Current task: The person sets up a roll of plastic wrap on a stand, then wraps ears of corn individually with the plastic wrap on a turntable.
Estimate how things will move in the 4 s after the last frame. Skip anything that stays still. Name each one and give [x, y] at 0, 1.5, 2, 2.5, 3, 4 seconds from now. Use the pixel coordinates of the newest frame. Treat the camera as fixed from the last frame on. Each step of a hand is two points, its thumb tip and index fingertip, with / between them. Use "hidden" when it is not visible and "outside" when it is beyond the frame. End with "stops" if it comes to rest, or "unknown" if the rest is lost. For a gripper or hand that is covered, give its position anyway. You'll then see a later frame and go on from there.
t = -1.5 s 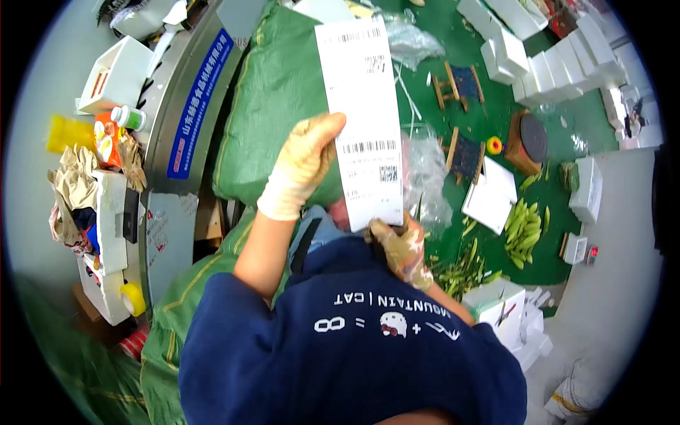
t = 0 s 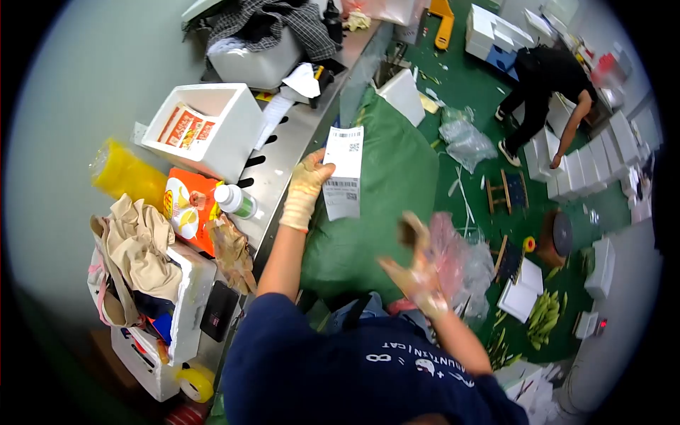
left hand: [333, 167]/[329, 151] [478, 311]/[476, 307] [515, 334]/[510, 332] [517, 305]/[515, 304] [529, 298]/[524, 300] [544, 186]/[541, 188]
right hand: [379, 261]/[404, 218] [423, 414]/[421, 409] [469, 419]/[465, 416] [520, 398]/[516, 399] [540, 370]/[539, 370] [580, 257]/[576, 262]

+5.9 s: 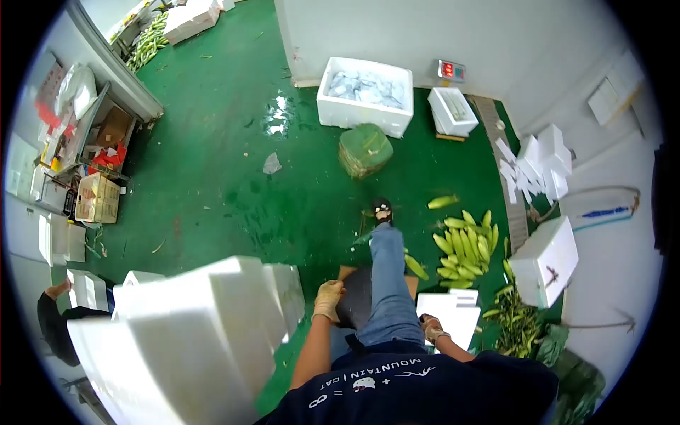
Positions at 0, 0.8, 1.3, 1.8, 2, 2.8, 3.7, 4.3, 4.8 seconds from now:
white foam box of ice packs: [365, 96] [365, 96] [366, 112] [366, 96] [397, 123] stops
left hand: [341, 281]/[343, 282] [313, 91]/[310, 96] [323, 99]/[317, 96] [323, 98]/[318, 98] [314, 94]/[309, 93] [402, 134]/[398, 132] [454, 245]/[448, 242] [438, 381]/[435, 377] [438, 401]/[435, 398]
right hand: [420, 322]/[421, 323] [360, 106]/[361, 115] [361, 149]/[361, 156] [347, 123]/[347, 121] [323, 102]/[324, 107] [298, 209]/[295, 212] [305, 288]/[299, 285] outside/[339, 424] outside

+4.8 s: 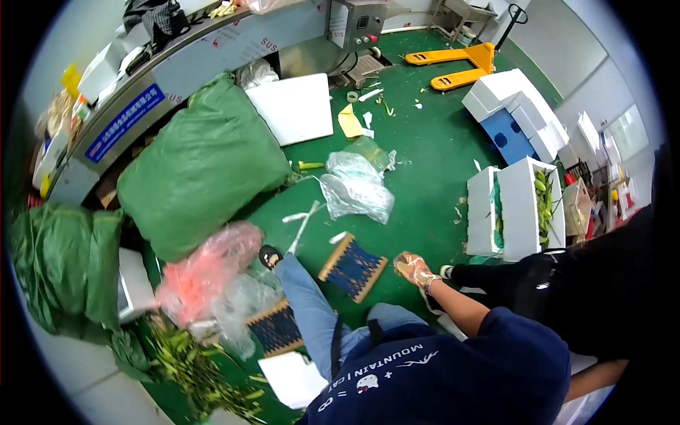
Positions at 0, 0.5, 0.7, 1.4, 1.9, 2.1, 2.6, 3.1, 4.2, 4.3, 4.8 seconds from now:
large green woven sack: [202, 170] [202, 170] [202, 170] [176, 187] [179, 199] [179, 193] [192, 200] stops
wooden folding stool with blue webbing: [353, 268] [353, 268] [353, 268] [353, 268] [353, 268] [353, 268] [353, 268] [353, 268] [357, 302] [359, 307] [371, 315]
yellow roll of plastic wrap: hidden hidden hidden hidden hidden hidden [130, 202] [257, 382] [393, 422] [398, 418] [370, 408]
left hand: [316, 368]/[326, 370] [190, 265]/[198, 265] [221, 303]/[228, 306] [142, 186]/[138, 186] [162, 185]/[157, 184] [162, 184]/[158, 184] [223, 269]/[230, 267] [331, 219]/[331, 215] [374, 280]/[372, 274] [376, 281]/[374, 275] [406, 283]/[403, 280]
right hand: [395, 265]/[396, 263] [198, 181]/[203, 178] [178, 158]/[186, 153] [170, 155]/[176, 148] [157, 142]/[156, 140] [162, 138]/[163, 137] [124, 184]/[123, 169] [190, 380]/[187, 383] outside [376, 422]/outside [342, 403]/[342, 410]

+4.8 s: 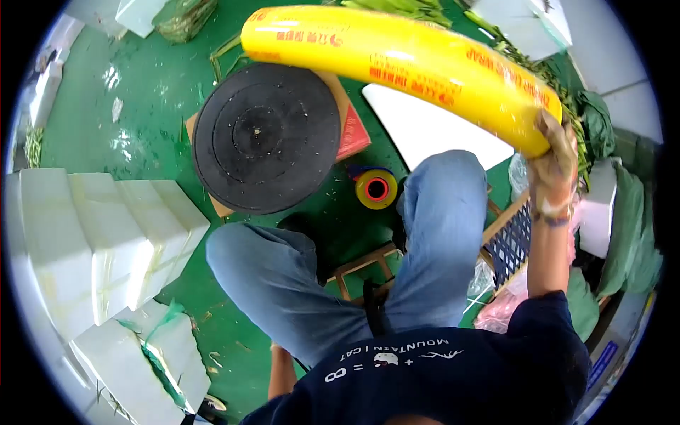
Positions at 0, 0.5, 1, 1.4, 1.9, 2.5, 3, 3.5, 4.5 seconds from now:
yellow roll of plastic wrap: [409, 58] [330, 421] outside [234, 389] [168, 340] [237, 324] [255, 271] [253, 154] [261, 137]
stack of white foam lids: [436, 130] [436, 130] [436, 130] [456, 109] [488, 104] [460, 102] stops
yellow tape roll with red core: [376, 188] [376, 188] [376, 188] [384, 191] [393, 195] [403, 199] [408, 217] [413, 239] [413, 239]
left hand: [287, 319]/[292, 318] outside/[238, 403] outside [110, 386]/[82, 340] [59, 256]/[57, 220] [195, 361]/[195, 279] [218, 308]/[218, 257] [248, 178]/[275, 157] [218, 149]/[207, 150]
right hand: [528, 130]/[528, 99] [429, 403]/[438, 385] [425, 234]/[434, 224] [410, 149]/[423, 155] [491, 141]/[493, 141] [407, 206]/[411, 203] [435, 293]/[470, 231] [343, 140]/[311, 101] [328, 121]/[331, 114]

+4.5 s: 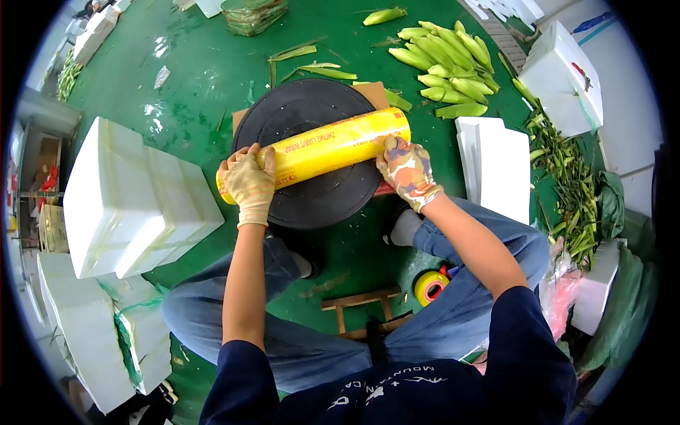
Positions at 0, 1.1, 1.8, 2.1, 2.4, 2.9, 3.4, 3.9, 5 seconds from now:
yellow roll of plastic wrap: [316, 152] [312, 179] [320, 162] [319, 175] [303, 162] [300, 85] [310, 83] [312, 94] [312, 94]
left hand: [269, 150]/[256, 147] [296, 161]/[285, 151] [320, 170]/[300, 156] [179, 135]/[178, 135] [138, 171]/[155, 170] [237, 94]/[237, 95] [261, 93]/[259, 95] [246, 97]/[244, 96] [265, 179]/[251, 173]
right hand: [384, 156]/[389, 150] [387, 138]/[386, 131] [395, 66]/[394, 63] [455, 65]/[449, 61] [482, 54]/[475, 49] [373, 62]/[369, 56] [348, 76]/[350, 73] [378, 67]/[379, 65] [391, 93]/[396, 75]

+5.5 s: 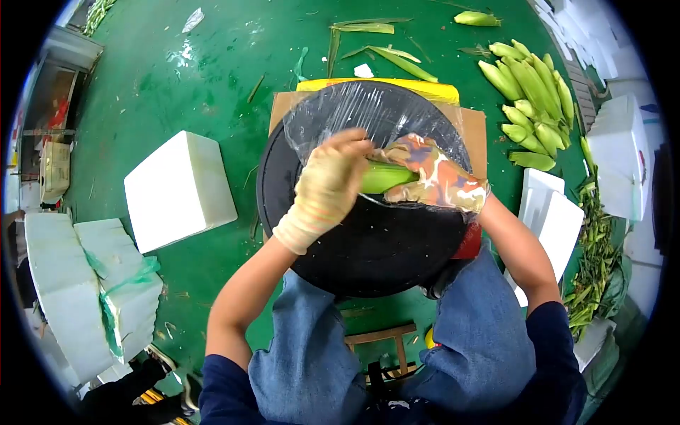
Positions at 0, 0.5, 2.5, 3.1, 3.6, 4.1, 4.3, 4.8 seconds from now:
ear of corn in green husk: [385, 177] [402, 205] [498, 108] [454, 69] [463, 62] stops
ear of corn in green husk: [532, 160] [532, 160] [532, 160] [535, 160] [553, 198] [392, 117] [384, 141] [418, 144]
left hand: [363, 174]/[360, 142] [378, 228]/[381, 191] [577, 111]/[572, 91] [478, 64]/[469, 65] [379, 76]/[364, 71] [302, 149]/[299, 167] [335, 114]/[338, 108] [370, 167]/[384, 124]
right hand: [389, 200]/[378, 155] [471, 188]/[470, 178] [522, 141]/[501, 136] [513, 157]/[530, 163] [538, 216]/[540, 201] [414, 149]/[410, 99] [411, 174]/[395, 123] [498, 137]/[499, 132]

